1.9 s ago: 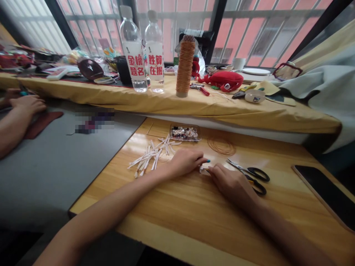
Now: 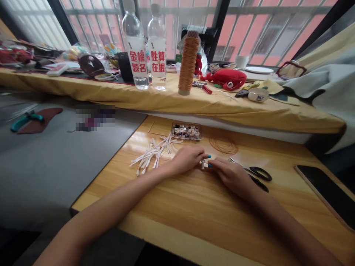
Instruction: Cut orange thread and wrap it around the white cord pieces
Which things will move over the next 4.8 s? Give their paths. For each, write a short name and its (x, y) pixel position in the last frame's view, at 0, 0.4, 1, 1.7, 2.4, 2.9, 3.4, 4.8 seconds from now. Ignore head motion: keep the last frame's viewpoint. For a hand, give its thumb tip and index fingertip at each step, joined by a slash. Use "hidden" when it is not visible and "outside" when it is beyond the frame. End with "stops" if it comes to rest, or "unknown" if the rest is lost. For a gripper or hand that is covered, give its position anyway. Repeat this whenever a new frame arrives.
small folded white cord piece: (205, 164) (207, 167) (209, 166) (208, 163) (216, 166) (213, 162) (215, 164) (208, 164)
yellow tweezers: hidden hidden hidden hidden (237, 165) (231, 167) (232, 166) (225, 157)
left hand: (209, 156)/(200, 161) (210, 161)/(202, 163) (210, 158)/(202, 160) (209, 157)/(203, 162) (213, 161)/(209, 167) (212, 157)/(209, 160) (215, 159)/(213, 163) (208, 168)/(210, 157)
right hand: (213, 166)/(207, 167) (210, 167)/(212, 177) (215, 165)/(213, 174) (216, 166)/(213, 164) (219, 163)/(217, 170) (217, 166)/(215, 170) (220, 165)/(214, 169) (244, 160)/(231, 153)

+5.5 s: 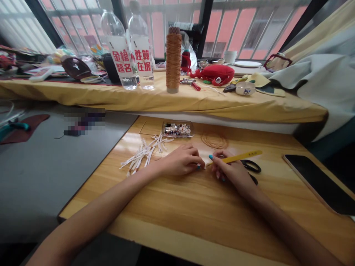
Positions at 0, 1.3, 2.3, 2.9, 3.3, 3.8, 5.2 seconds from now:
small folded white cord piece: hidden (202, 163) (194, 171) (202, 170) (203, 169) (202, 167) (205, 155)
yellow tweezers: (237, 157) (230, 172) (249, 164) (232, 170) (232, 169) (237, 166) (240, 174)
left hand: (198, 166)/(204, 168) (200, 166)/(203, 164) (193, 164)/(198, 168) (194, 166)/(199, 168) (194, 166)/(199, 168) (201, 163)/(201, 158) (203, 156)/(200, 158)
right hand: (211, 156)/(213, 159) (206, 162)/(207, 164) (218, 153)/(220, 149) (209, 161)/(208, 159) (208, 161)/(206, 158) (213, 158)/(212, 154) (218, 154)/(221, 150)

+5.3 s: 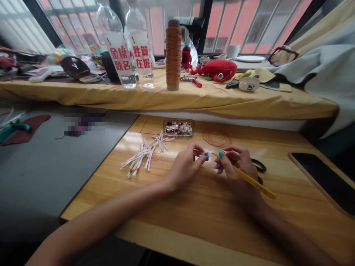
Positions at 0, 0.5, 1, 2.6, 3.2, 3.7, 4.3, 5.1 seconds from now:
small folded white cord piece: (207, 155) (210, 161) (209, 165) (210, 161) (208, 161) (209, 161) (207, 154) (200, 165)
yellow tweezers: (245, 176) (241, 183) (237, 187) (239, 175) (236, 174) (228, 187) (234, 176) (243, 161)
left hand: (205, 156)/(205, 153) (204, 159)/(208, 168) (204, 159)/(207, 169) (202, 159)/(205, 168) (201, 160)/(203, 167) (201, 158)/(203, 168) (203, 151)/(203, 145) (198, 160)/(202, 164)
right hand: (221, 155)/(224, 150) (216, 161)/(220, 157) (214, 163)/(216, 162) (214, 165)/(206, 160) (212, 162)/(210, 166) (213, 165)/(207, 160) (217, 158)/(212, 151) (214, 154)/(214, 155)

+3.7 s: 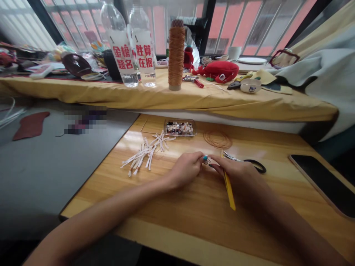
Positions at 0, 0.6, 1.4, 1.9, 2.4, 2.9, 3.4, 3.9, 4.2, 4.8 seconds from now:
small folded white cord piece: (210, 162) (208, 154) (201, 165) hidden hidden hidden (206, 167) (205, 161) (208, 157) (208, 157)
yellow tweezers: (229, 188) (234, 177) (244, 162) (239, 168) (239, 169) (238, 170) (237, 176) (251, 184) (256, 165) (242, 176)
left hand: (202, 158)/(204, 168) (204, 152)/(204, 145) (199, 160)/(203, 165) (202, 167)/(205, 174) (200, 167)/(205, 175) (197, 166)/(206, 175) (202, 165)/(203, 171) (207, 165)/(206, 166) (206, 159)/(205, 163) (206, 159)/(206, 164)
right hand: (213, 165)/(208, 160) (218, 159)/(213, 152) (215, 155)/(215, 156) (209, 161)/(211, 164) (209, 162)/(210, 164) (208, 163)/(208, 165) (209, 163)/(210, 168) (215, 163)/(216, 165) (222, 153)/(223, 154) (216, 162)/(216, 159)

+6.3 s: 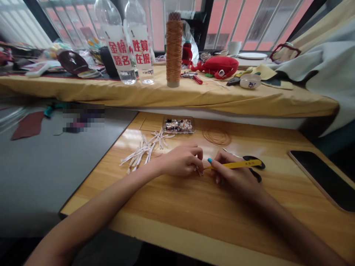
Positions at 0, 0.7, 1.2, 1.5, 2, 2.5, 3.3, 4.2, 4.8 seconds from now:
small folded white cord piece: (200, 171) (202, 173) (200, 172) (199, 172) (199, 173) hidden hidden (196, 167) (196, 158)
yellow tweezers: (235, 165) (231, 163) (235, 167) (233, 169) (231, 166) (230, 170) (230, 175) (229, 176) (225, 177)
left hand: (196, 165)/(203, 174) (196, 170)/(203, 174) (193, 173)/(201, 176) (193, 174)/(200, 176) (194, 175)/(201, 176) (194, 177)/(198, 178) (197, 177)/(199, 171) (193, 163)/(198, 162) (192, 158)/(199, 154)
right hand: (209, 160)/(216, 169) (208, 159)/(215, 168) (209, 160)/(217, 171) (207, 163)/(214, 173) (205, 159)/(212, 170) (204, 162)/(213, 173) (204, 167)/(211, 177) (207, 159)/(202, 165) (202, 163)/(194, 162)

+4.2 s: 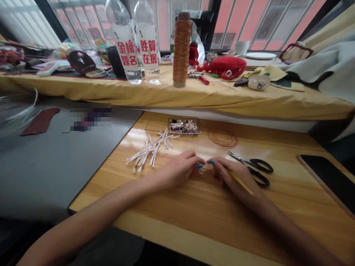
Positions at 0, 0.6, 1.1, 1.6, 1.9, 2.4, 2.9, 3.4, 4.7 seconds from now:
small folded white cord piece: (202, 169) (202, 160) (203, 164) (188, 124) hidden hidden hidden hidden hidden
yellow tweezers: (237, 180) (232, 180) (234, 186) (241, 184) (240, 184) (226, 178) (219, 194) stops
white cord piece: hidden hidden hidden hidden hidden hidden (148, 107) (206, 152) (168, 124)
white cord piece: hidden hidden hidden hidden hidden hidden hidden (204, 170) (216, 168)
left hand: (198, 165)/(204, 164) (198, 159)/(205, 156) (201, 165)/(204, 163) (185, 118)/(187, 117) (188, 119)/(190, 118) (147, 146)/(144, 150) (133, 117)/(136, 122) (207, 153)/(206, 166) (168, 115)/(178, 128)
right hand: (214, 161)/(208, 167) (208, 165)/(200, 164) (206, 168)/(199, 170) (209, 165)/(207, 173) (209, 166)/(207, 175) (229, 166)/(215, 161) (230, 160)/(219, 150) (211, 171)/(206, 146) (208, 166)/(202, 156)

